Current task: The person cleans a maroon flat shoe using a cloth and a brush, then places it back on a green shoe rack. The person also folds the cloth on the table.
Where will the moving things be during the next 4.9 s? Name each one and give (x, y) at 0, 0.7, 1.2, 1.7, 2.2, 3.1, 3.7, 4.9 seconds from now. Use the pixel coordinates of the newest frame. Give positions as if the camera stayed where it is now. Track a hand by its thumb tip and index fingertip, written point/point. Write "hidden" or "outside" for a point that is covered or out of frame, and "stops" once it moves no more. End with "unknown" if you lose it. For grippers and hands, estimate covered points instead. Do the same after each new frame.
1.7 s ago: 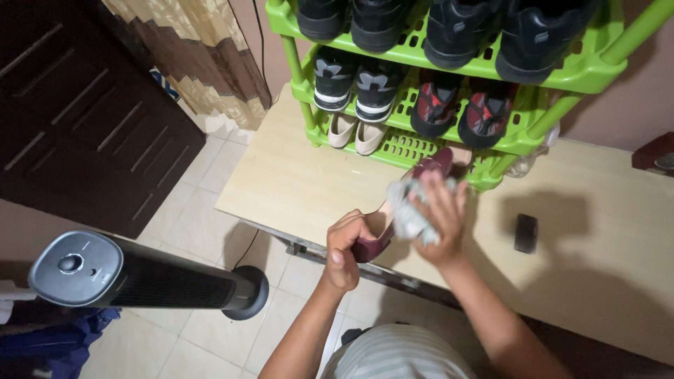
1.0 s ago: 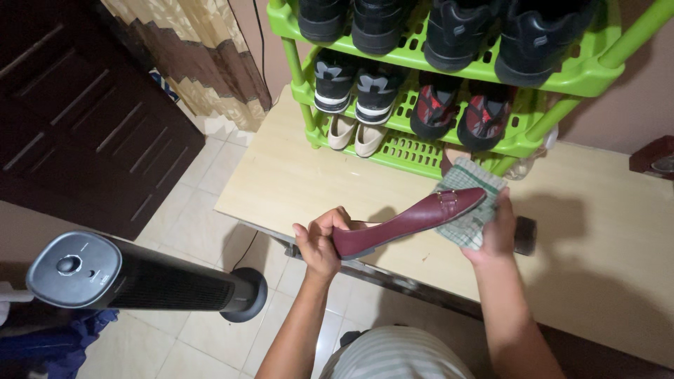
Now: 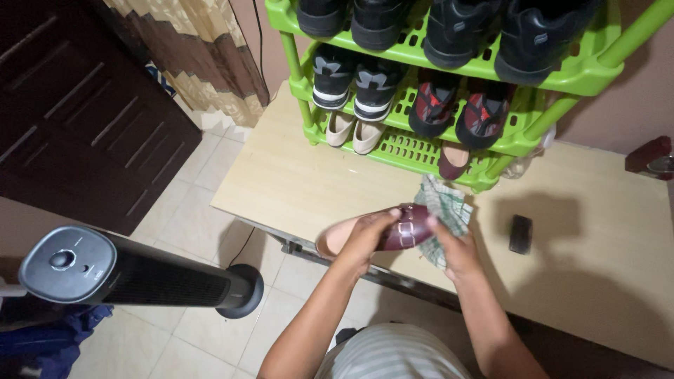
maroon flat shoe with buckle: (381, 232) (390, 231) (389, 215) (375, 211) (359, 216) (333, 248) (318, 226) (309, 234)
green and white checked cloth: (442, 219) (486, 213) (394, 246) (383, 239) (450, 209) (358, 218) (411, 213) (361, 242)
left hand: (400, 216)/(402, 223) (338, 230)/(386, 213) (344, 235)/(396, 215) (323, 234)/(388, 208) (325, 235)/(370, 204) (316, 262)/(368, 225) (265, 255)/(331, 208) (263, 242)/(331, 206)
right hand: (431, 218)/(432, 201) (474, 222)/(483, 200) (392, 261)/(401, 228) (383, 254)/(383, 223) (443, 219)/(445, 201) (358, 236)/(359, 206) (405, 230)/(414, 205) (368, 255)/(369, 227)

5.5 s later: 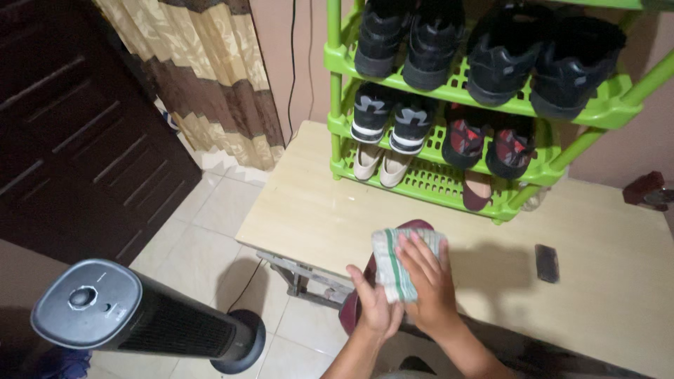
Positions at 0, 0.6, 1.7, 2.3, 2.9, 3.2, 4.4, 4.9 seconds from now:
maroon flat shoe with buckle: (373, 274) (410, 245) (439, 227) (443, 207) (432, 204) (448, 218) (429, 193) (447, 209)
green and white checked cloth: (400, 261) (471, 266) (468, 266) (459, 281) (441, 292) (463, 221) (438, 273) (474, 258)
left hand: (348, 269)/(401, 246) (350, 253)/(416, 221) (377, 231)/(440, 213) (371, 206)/(435, 175) (365, 205)/(418, 176) (388, 219)/(439, 198) (354, 192)/(415, 166) (385, 196)/(438, 180)
right hand: (401, 287)/(398, 247) (461, 278)/(468, 254) (477, 279)/(478, 246) (458, 295)/(464, 259) (450, 305)/(457, 263) (474, 242)/(490, 195) (449, 295)/(447, 256) (476, 269)/(470, 255)

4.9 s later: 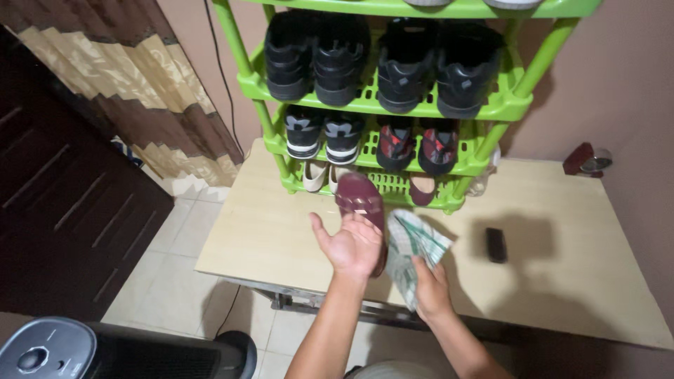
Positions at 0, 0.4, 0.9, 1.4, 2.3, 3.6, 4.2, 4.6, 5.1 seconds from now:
maroon flat shoe with buckle: (363, 214) (372, 227) (371, 245) (364, 258) (359, 266) (347, 253) (373, 246) (361, 251) (336, 219)
green and white checked cloth: (414, 251) (442, 253) (464, 258) (458, 224) (419, 201) (416, 257) (387, 249) (407, 268) (369, 316)
left hand: (306, 210)/(352, 188) (319, 222)/(355, 209) (343, 242)/(364, 226) (336, 250)/(355, 238) (337, 253)/(363, 256) (368, 246)/(370, 258) (334, 237)/(390, 230) (304, 237)/(357, 217) (274, 217)/(315, 187)
right hand: (416, 261)/(411, 248) (404, 267)/(410, 247) (401, 273)/(405, 250) (419, 262)/(434, 238) (443, 228)/(447, 214) (454, 264)/(442, 249) (385, 270)/(378, 247) (412, 281)/(403, 266) (391, 327)/(371, 308)

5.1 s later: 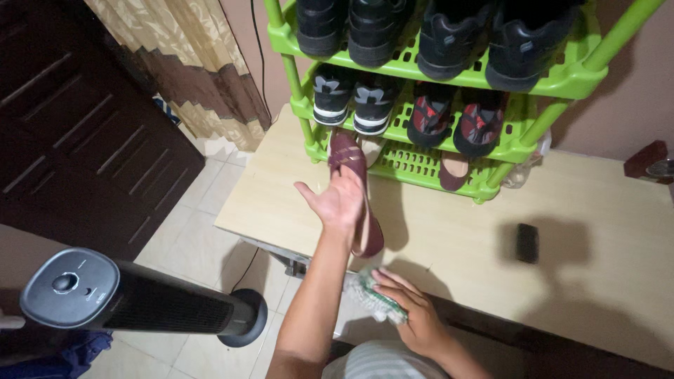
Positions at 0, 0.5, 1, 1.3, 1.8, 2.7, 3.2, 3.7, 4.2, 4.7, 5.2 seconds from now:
maroon flat shoe with buckle: (356, 192) (364, 188) (340, 204) (361, 218) (373, 220) (357, 255) (356, 257) (345, 258) (324, 261) (327, 260) (342, 253)
green and white checked cloth: (375, 295) (396, 243) (416, 277) (435, 258) (426, 272) stops
black shoe brush: (527, 243) (527, 243) (527, 243) (527, 243) (527, 238) (410, 259) (429, 243) (427, 231) (409, 231) (391, 228) (383, 212)
left hand: (292, 182)/(338, 156) (306, 191)/(349, 168) (279, 200)/(318, 178) (307, 208)/(347, 194) (322, 214)/(371, 206) (413, 277)/(407, 229) (411, 283)/(403, 238) (399, 284)/(390, 233) (376, 288)/(367, 239) (375, 286)/(366, 239) (387, 267)/(384, 242)
right hand: (400, 309)/(381, 288) (399, 264)/(395, 244) (422, 270)/(415, 267) (448, 248)/(441, 247) (517, 246)/(543, 233) (415, 284)/(424, 258) (424, 261)/(437, 237) (423, 247)/(436, 224) (412, 247)/(427, 224) (399, 244)/(410, 221) (394, 232)/(402, 207)

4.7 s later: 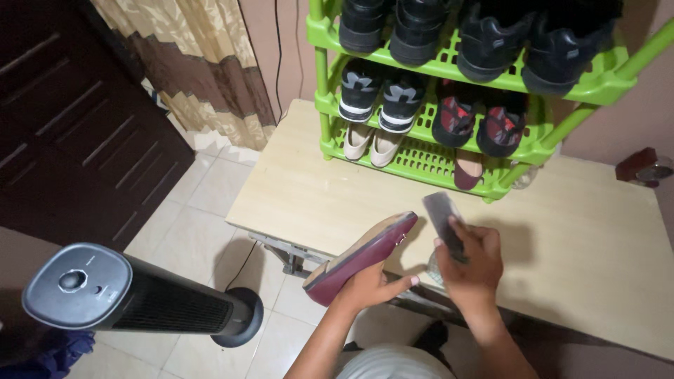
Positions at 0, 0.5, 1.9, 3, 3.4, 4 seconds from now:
maroon flat shoe with buckle: (359, 258) (368, 251) (376, 248) (372, 252) (380, 243) (391, 238)
black shoe brush: (447, 225) (438, 211) (367, 271) (431, 223) (448, 214) (441, 235)
left hand: (410, 284)/(398, 238) (417, 266)/(409, 241) (423, 261)/(417, 232) (429, 259)/(416, 219) (427, 260)/(421, 241) (345, 225)/(384, 206)
right hand: (440, 242)/(453, 219) (435, 230)/(444, 205) (373, 294)/(366, 267) (431, 245)/(437, 220) (449, 234)/(458, 214) (441, 247)/(444, 224)

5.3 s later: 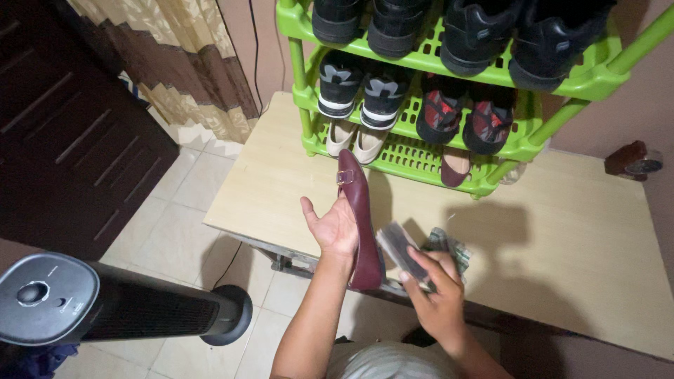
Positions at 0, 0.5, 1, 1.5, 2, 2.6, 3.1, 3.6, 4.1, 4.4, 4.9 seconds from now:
maroon flat shoe with buckle: (359, 219) (352, 203) (344, 199) (356, 206) (370, 194) (377, 209) (377, 206) (355, 192) (355, 199) (348, 202) (349, 202)
black shoe brush: (403, 252) (408, 257) (409, 263) (414, 256) (418, 267) (429, 257) (416, 252) (411, 269) (403, 251) (415, 255) (419, 265)
left hand: (299, 196)/(349, 175) (290, 187)/(329, 162) (282, 188)/(313, 162) (300, 197)/(328, 183) (360, 204)/(360, 188) (384, 237)/(382, 223) (387, 250)/(387, 235) (373, 238)/(371, 225) (374, 237)/(370, 222) stops
right hand: (405, 277)/(412, 252) (406, 277)/(416, 253) (413, 281)/(412, 258) (406, 278)/(397, 249) (405, 287)/(413, 251) (413, 280)/(424, 250) (408, 274)/(431, 239) (404, 290)/(421, 250) (399, 275)/(415, 243) (407, 278)/(424, 253) (408, 282)/(424, 261)

